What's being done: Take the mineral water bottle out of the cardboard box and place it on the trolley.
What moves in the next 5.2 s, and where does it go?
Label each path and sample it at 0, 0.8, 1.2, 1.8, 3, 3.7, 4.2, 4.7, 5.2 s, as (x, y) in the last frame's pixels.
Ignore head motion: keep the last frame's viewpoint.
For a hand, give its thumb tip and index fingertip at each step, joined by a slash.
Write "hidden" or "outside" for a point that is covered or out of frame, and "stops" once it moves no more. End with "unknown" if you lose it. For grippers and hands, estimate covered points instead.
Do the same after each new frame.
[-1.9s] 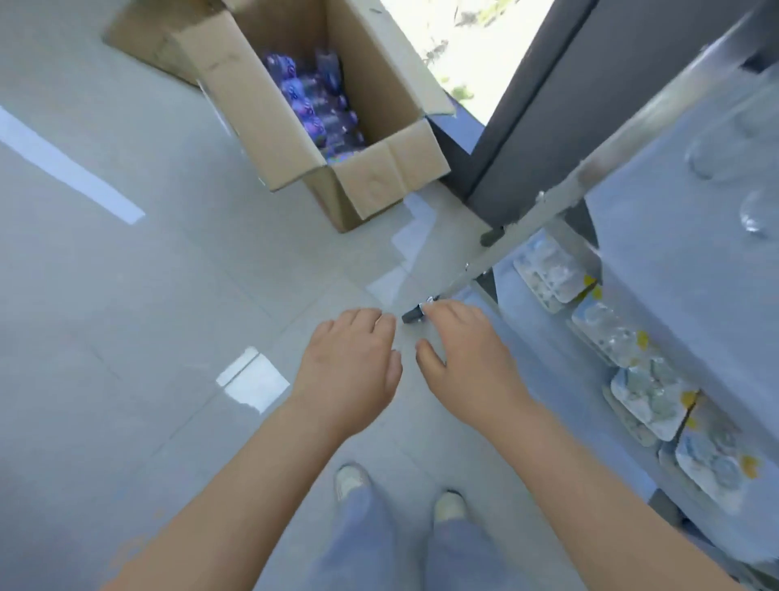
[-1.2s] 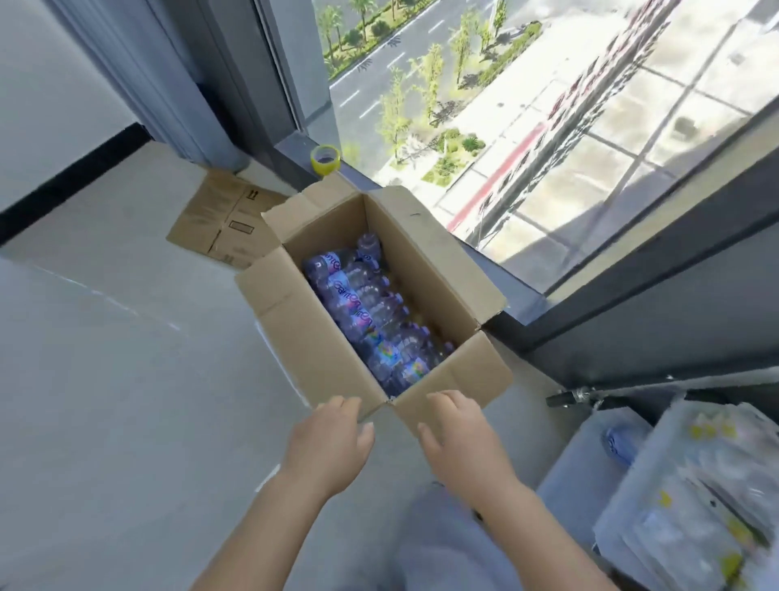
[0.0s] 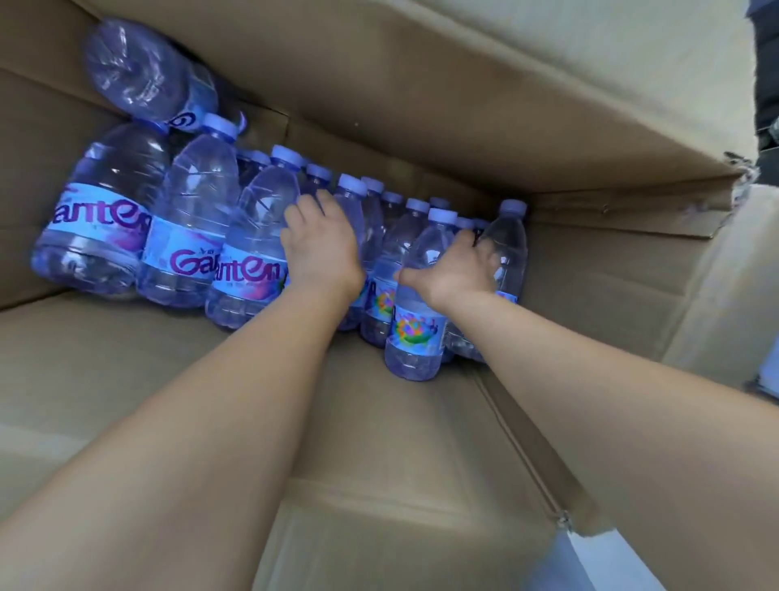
water bottle with colorful flower label: (344, 253) (430, 314) hidden hidden outside outside outside stops
water bottle with colorful flower label: (425, 292) hidden hidden hidden outside outside outside outside outside
left hand: (352, 266)/(312, 184) (514, 376)/(399, 28) unknown
right hand: (398, 266)/(458, 233) (583, 464)/(775, 202) unknown

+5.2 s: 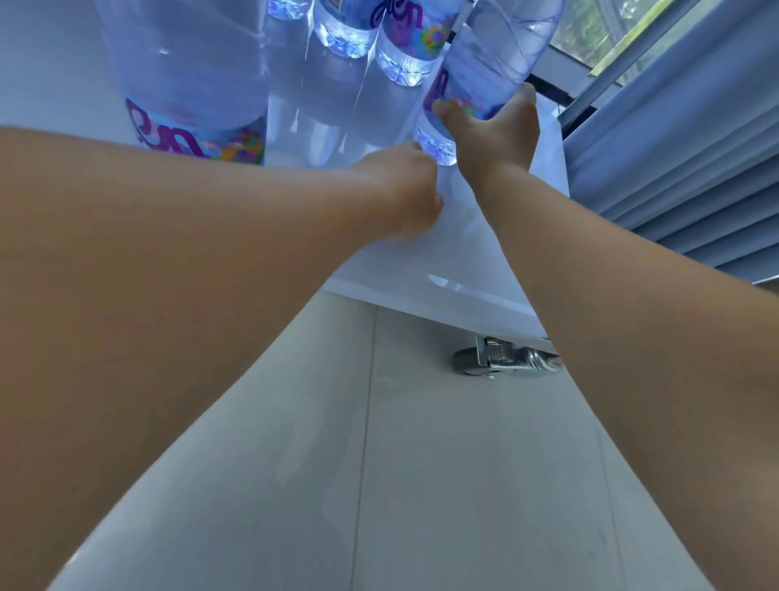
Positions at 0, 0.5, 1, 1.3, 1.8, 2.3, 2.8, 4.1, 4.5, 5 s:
water bottle with colorful flower label: (195, 67) (195, 67) (195, 67) (195, 67) (195, 67) (195, 67) (195, 13) (540, 104) (540, 77) (542, 74)
water bottle with colorful flower label: (484, 67) (486, 50) (499, 24) (497, 25) (498, 20) (490, 36) stops
left hand: (433, 178)/(416, 162) (434, 192)/(423, 179) (431, 185)/(414, 174) (432, 190)/(421, 169) (429, 191)/(422, 170) (428, 192)/(420, 157) (275, 293)/(264, 259) (484, 223)/(485, 179) (476, 210)/(452, 186) (472, 214)/(465, 185)
right hand: (433, 96)/(481, 96) (438, 116)/(466, 119) (446, 90)/(477, 98) (451, 87)/(475, 96) (445, 110)/(488, 88) (444, 126)/(484, 85) (100, 84)/(240, 4) (494, 136)/(532, 142) (501, 111)/(536, 115) (483, 152)/(533, 126)

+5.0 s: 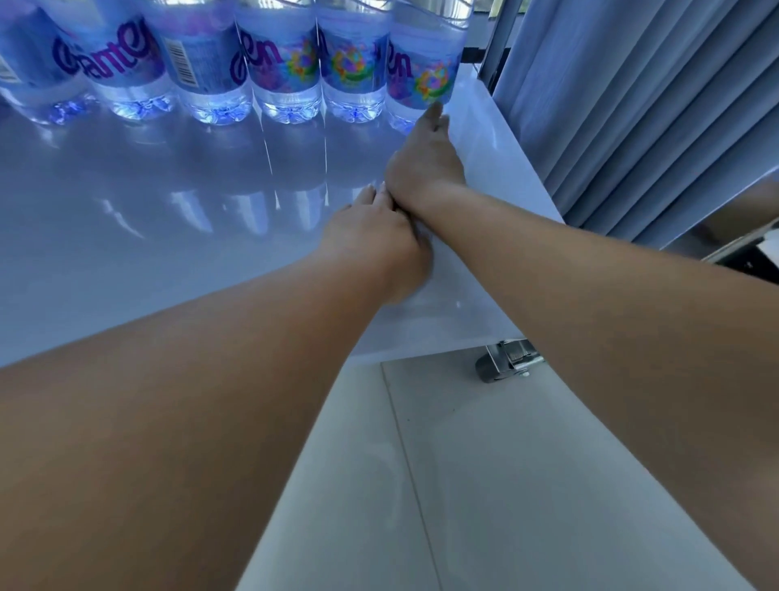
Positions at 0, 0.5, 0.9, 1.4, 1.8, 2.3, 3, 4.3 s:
left hand: (420, 220)/(404, 191) (424, 224)/(397, 176) (340, 250)/(318, 225) unknown
right hand: (409, 150)/(448, 100) (419, 150)/(432, 88) (356, 220)/(350, 191) unknown

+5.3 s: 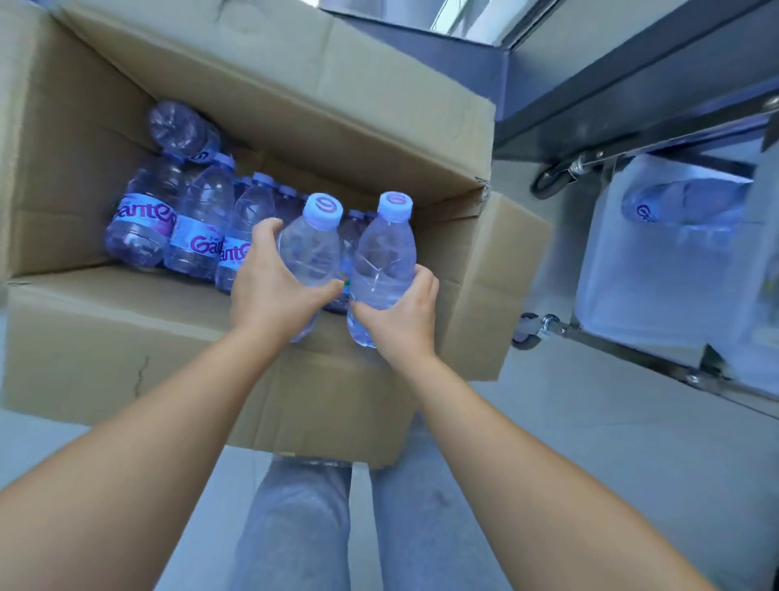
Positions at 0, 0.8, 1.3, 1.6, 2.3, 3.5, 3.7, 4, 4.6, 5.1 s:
water bottle with pink and blue flower label: (307, 262) outside outside (756, 500) (681, 345) (676, 315) (676, 295) (675, 265) (690, 229) (690, 224)
water bottle with blue Ganten label: (382, 268) outside outside outside (714, 354) (709, 324) (711, 302) (713, 269) (728, 234) (728, 230)
left hand: (341, 278)/(287, 227) outside outside/(766, 524) (765, 507)/(744, 475) (696, 355)/(680, 335) (647, 329)/(635, 317) (649, 309)/(637, 296) (647, 278)/(636, 266) (650, 245)/(639, 234) (648, 241)/(640, 227)
right hand: (355, 301)/(396, 271) outside outside (748, 515)/(778, 493) (670, 351)/(707, 337) (655, 331)/(689, 315) (657, 308)/(694, 294) (662, 277)/(699, 264) (670, 247)/(712, 234) (667, 244)/(709, 232)

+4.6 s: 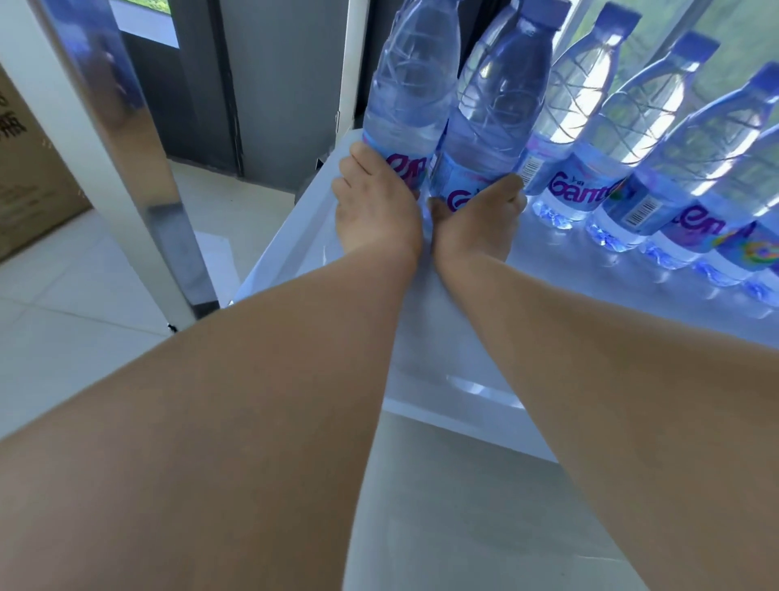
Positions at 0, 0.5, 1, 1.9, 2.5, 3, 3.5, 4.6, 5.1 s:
water bottle with pink and blue flower label: (411, 95) (411, 91) (395, 131) stops
water bottle with blue Ganten label: (497, 116) (495, 114) (477, 148) stops
left hand: (396, 181)/(355, 144) (396, 182)/(355, 136) (350, 309)/(360, 283) unknown
right hand: (439, 190)/(506, 172) (436, 191)/(503, 174) (409, 263)/(414, 208) unknown

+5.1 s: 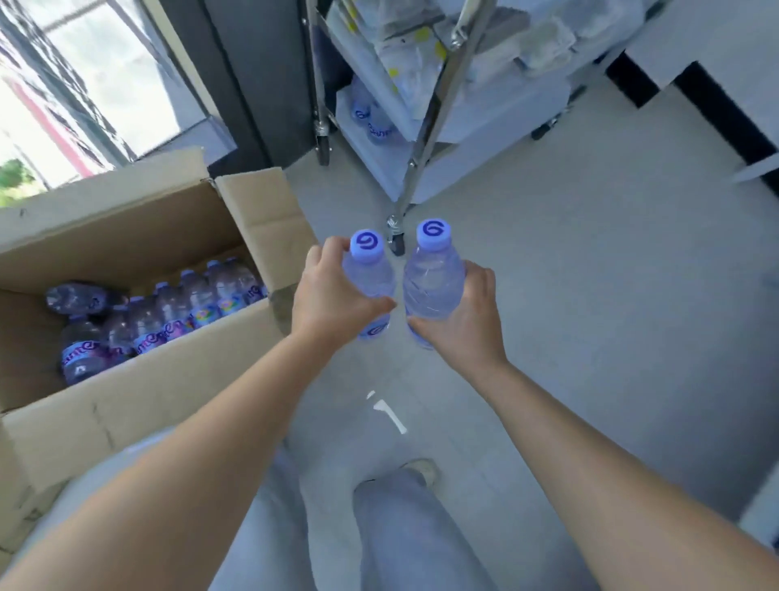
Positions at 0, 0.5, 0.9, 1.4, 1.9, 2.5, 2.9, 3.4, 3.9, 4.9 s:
water bottle with blue Ganten label: (369, 280) (534, 216) (566, 169) (506, 171) (472, 146) (459, 139) (461, 113) (449, 95) (442, 85) (433, 83)
water bottle with pink and blue Ganten label: (432, 280) (597, 232) (607, 175) (526, 170) (483, 136) (477, 126) (482, 98) (466, 77) (459, 66) (450, 63)
left hand: (391, 299)/(358, 253) (557, 229)/(521, 194) (585, 179)/(550, 153) (520, 175)/(494, 161) (473, 142)/(458, 133) (465, 154)/(440, 146) (467, 132)/(445, 128) (452, 111)/(434, 113) (445, 100)/(422, 107) (432, 108)/(418, 112)
right hand: (412, 311)/(439, 289) (577, 261)/(599, 245) (594, 200)/(609, 181) (522, 192)/(525, 180) (479, 156)/(483, 135) (473, 156)/(479, 118) (475, 129)/(483, 104) (460, 108)/(465, 90) (452, 97)/(459, 83) (441, 93)/(454, 77)

